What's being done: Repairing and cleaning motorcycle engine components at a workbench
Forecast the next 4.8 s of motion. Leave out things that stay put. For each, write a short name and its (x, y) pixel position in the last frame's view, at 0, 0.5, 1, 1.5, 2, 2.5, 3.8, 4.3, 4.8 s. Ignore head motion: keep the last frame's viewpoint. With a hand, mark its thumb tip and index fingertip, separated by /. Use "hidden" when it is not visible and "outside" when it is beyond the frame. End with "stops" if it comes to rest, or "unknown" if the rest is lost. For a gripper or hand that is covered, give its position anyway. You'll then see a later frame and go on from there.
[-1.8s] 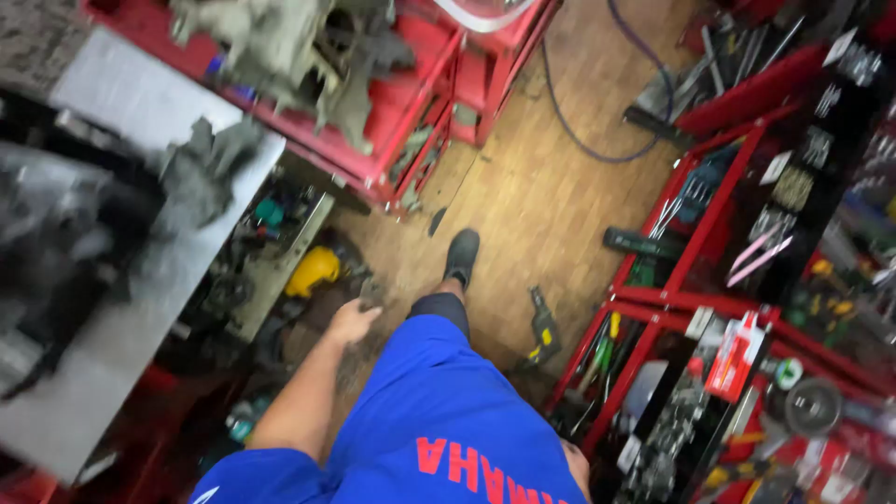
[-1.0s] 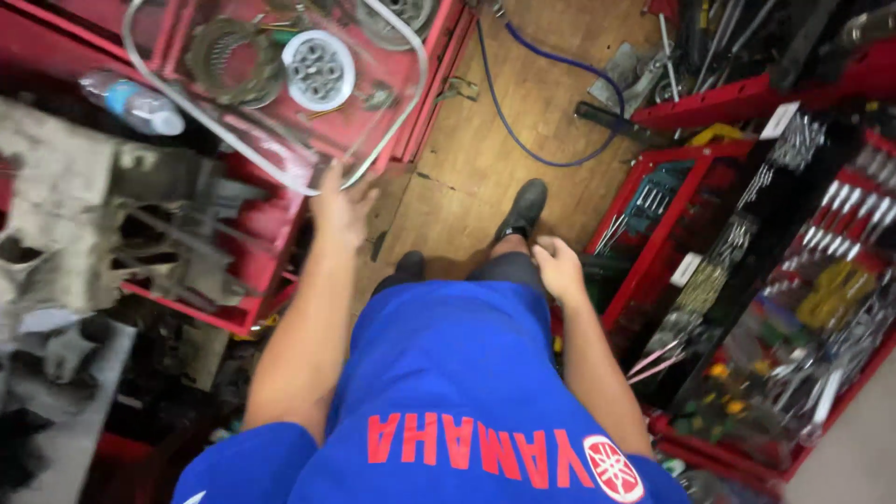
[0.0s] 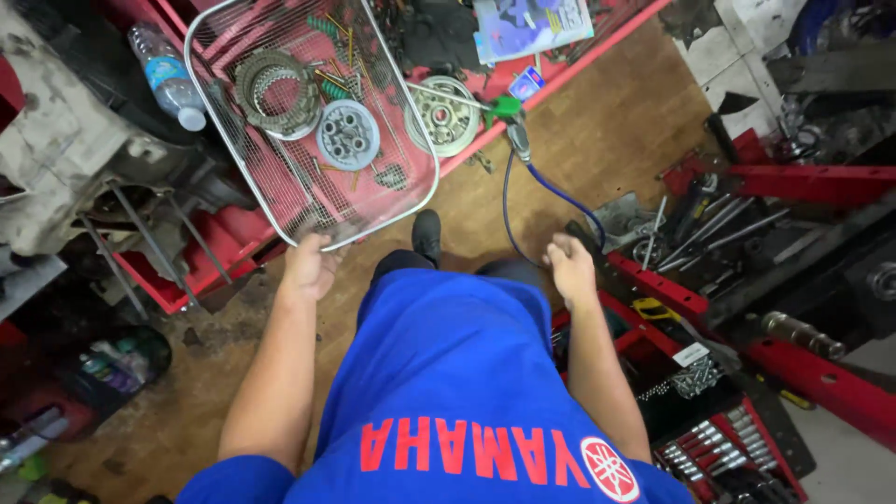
wire mesh basket of clutch parts: (311, 119) (303, 110) (311, 164) (308, 158) (315, 153) (313, 153) (301, 154) stops
green air blow gun with hose: (507, 111) (505, 107) outside stops
blue motorcycle parts boxes: hidden outside outside outside outside outside (252, 79) hidden hidden
silver engine clutch cover: hidden outside outside outside outside outside outside (465, 16) (337, 148)
left hand: (336, 234)/(327, 219) (360, 229)/(346, 218) (381, 274)/(350, 254) (368, 265)/(366, 266) (378, 259)/(363, 245) (376, 254)/(362, 249) (336, 266)/(283, 288) unknown
right hand: (549, 246)/(552, 236) (500, 123)/(506, 92) outside outside outside outside outside (545, 76)/(534, 59) (415, 141)/(418, 134)

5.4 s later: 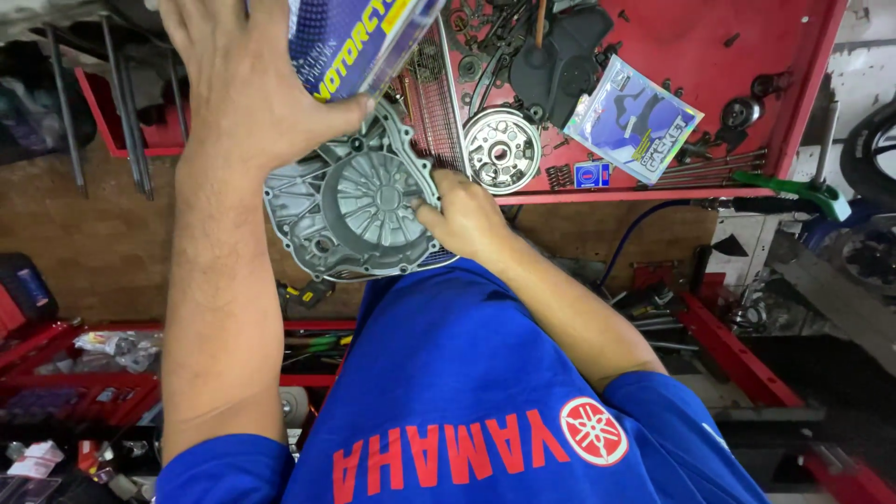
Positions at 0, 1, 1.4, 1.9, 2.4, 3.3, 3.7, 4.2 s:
blue motorcycle parts boxes: (357, 39) (450, 83) (538, 153) outside outside outside stops
silver engine clutch cover: (353, 193) (334, 175) stops
black sprocket cover: (557, 63) (557, 63) (557, 63) (557, 63) (557, 63) (557, 63) (555, 63) (587, 116)
left hand: (361, 102)/outside (444, 201)/(439, 69) (509, 244)/(553, 157) (537, 208)/(547, 139) (738, 106)/(756, 47) (584, 207)/(582, 180) (471, 227)/(460, 196) (324, 263)/(279, 244)
right hand: (418, 206)/(440, 199) (569, 179)/(576, 113) (603, 210)/(630, 127) outside/(883, 32) outside (759, 82)/(822, 63) (520, 136)/(536, 125) (595, 180)/(600, 175)

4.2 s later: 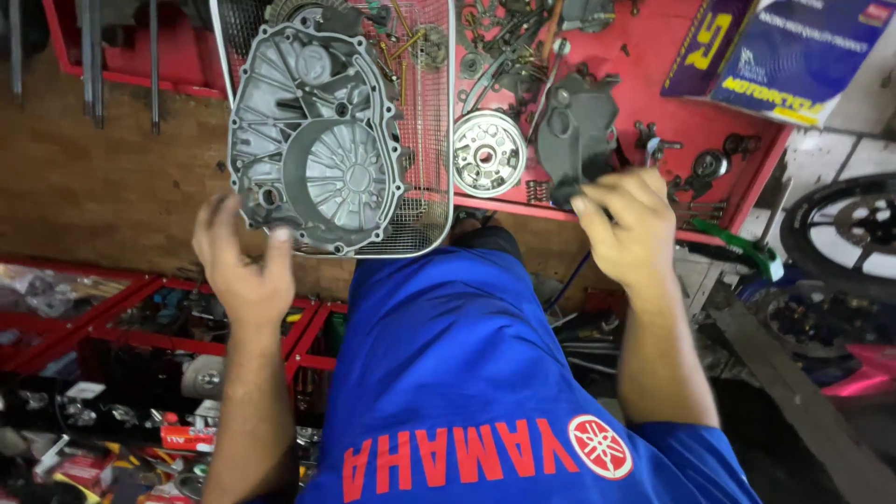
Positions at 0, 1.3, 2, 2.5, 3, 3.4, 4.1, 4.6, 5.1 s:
black sprocket cover: (577, 133) (714, 179) stops
copper gasket packet: (618, 157) (618, 157) (616, 160) (634, 160) (646, 94) (658, 27) stops
left hand: (288, 227)/(242, 197) (224, 274)/(225, 263) (282, 310)/(267, 296) (297, 307)/(278, 300) (300, 318)/(279, 305) (302, 317)/(286, 306) (304, 315)/(292, 314) (305, 297)/(295, 288) (323, 257)/(316, 241)
right hand: (574, 195)/(578, 192) (686, 223)/(690, 227) (568, 206)/(583, 178) (584, 160)/(584, 166) (719, 30)/(728, 26) (535, 124)/(531, 119) (597, 152)/(606, 138) (549, 105)/(558, 78) (552, 176)/(562, 188)

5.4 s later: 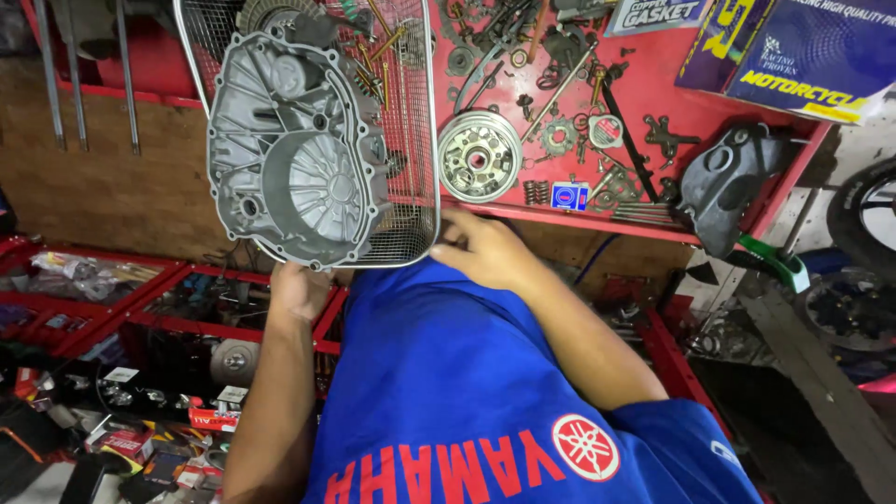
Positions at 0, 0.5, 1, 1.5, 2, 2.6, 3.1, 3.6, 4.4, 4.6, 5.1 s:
wire mesh basket of clutch parts: (314, 109) (318, 129) (321, 136) (317, 129) (311, 118) (306, 105) (302, 109) (304, 105) (304, 98) (305, 98) (325, 98)
silver engine clutch cover: (295, 148) (293, 154) (297, 166) (292, 167) (290, 155) (289, 145) (290, 153) (286, 156) (283, 159) (283, 160) (298, 150)
round metal flywheel: (479, 157) (479, 157) (479, 157) (479, 157) (488, 157) (544, 170) (550, 166) stops
left hand: (311, 238)/(307, 226) (309, 237)/(307, 225) (291, 280)/(299, 271) (296, 275)/(300, 265) (311, 252)/(310, 241) (328, 222)/(330, 214) (313, 219)/(316, 209) (315, 227)/(319, 215) (312, 236)/(318, 219) (311, 238)/(318, 221) (305, 246)/(312, 227)
right hand: (435, 254)/(439, 216) (528, 169)/(537, 156) (527, 186)/(526, 173) (506, 146)/(527, 122) (511, 164)/(534, 159) (549, 159)/(589, 131) (429, 75)/(397, 32) (422, 162)/(406, 128) (401, 158)/(376, 145) (402, 165)/(384, 162) (453, 98)/(454, 66)

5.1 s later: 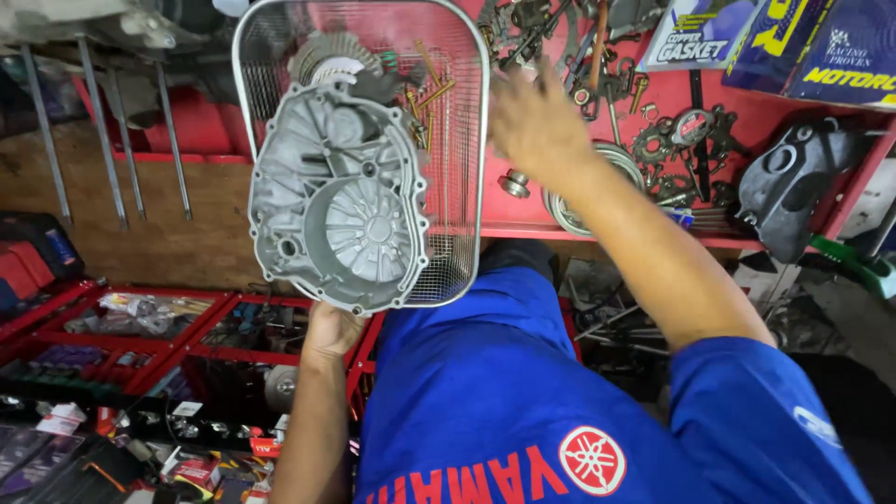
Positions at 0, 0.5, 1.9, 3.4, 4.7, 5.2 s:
wire mesh basket of clutch parts: (364, 151) (383, 145) (373, 145) (384, 134) stops
silver engine clutch cover: (339, 196) (354, 182) (373, 208) (382, 159) stops
left hand: (353, 289)/(358, 268) (346, 287)/(351, 273) (342, 263)/(346, 253) (474, 299)/(466, 271) (567, 179)/(557, 147) (566, 189)/(557, 159)
right hand: (488, 133)/(486, 100) (505, 98)/(514, 58) (405, 289)/(427, 197) (673, 270)/(673, 265) (652, 222)/(663, 197) (631, 227)/(650, 190)

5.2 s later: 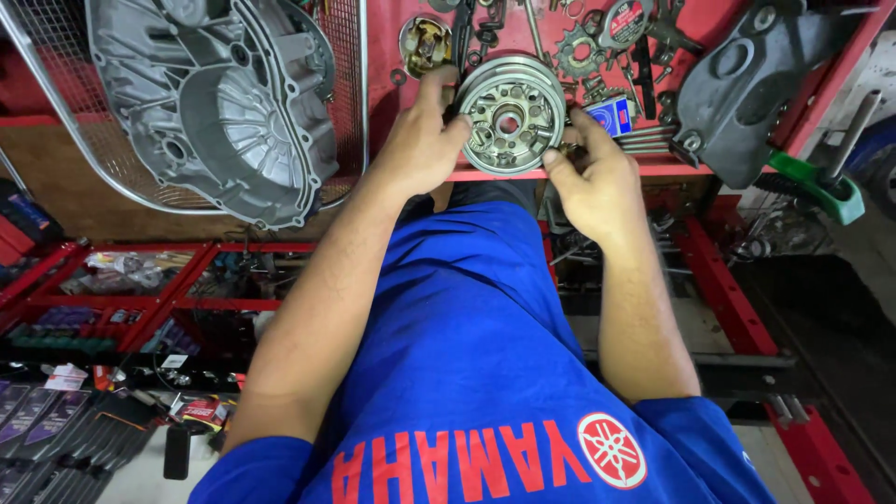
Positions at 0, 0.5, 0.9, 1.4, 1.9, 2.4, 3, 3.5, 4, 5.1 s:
small metal dowel pin: hidden hidden hidden hidden hidden (455, 171) (433, 161) (447, 142) hidden hidden
left hand: (466, 117)/(458, 77) (469, 120)/(453, 71) (471, 118)/(454, 71) (460, 89)/(445, 33) (475, 162)/(473, 144) (465, 175)/(455, 165) (454, 182)/(454, 153) (466, 149)/(470, 130) (505, 95)/(507, 86) (463, 96)/(474, 97)
right hand: (548, 158)/(574, 109) (568, 140)/(575, 107) (581, 128)/(586, 109) (582, 139)/(589, 119) (586, 140)/(592, 123) (586, 141)/(594, 122) (588, 139)/(596, 122) (591, 138)/(595, 123) stops

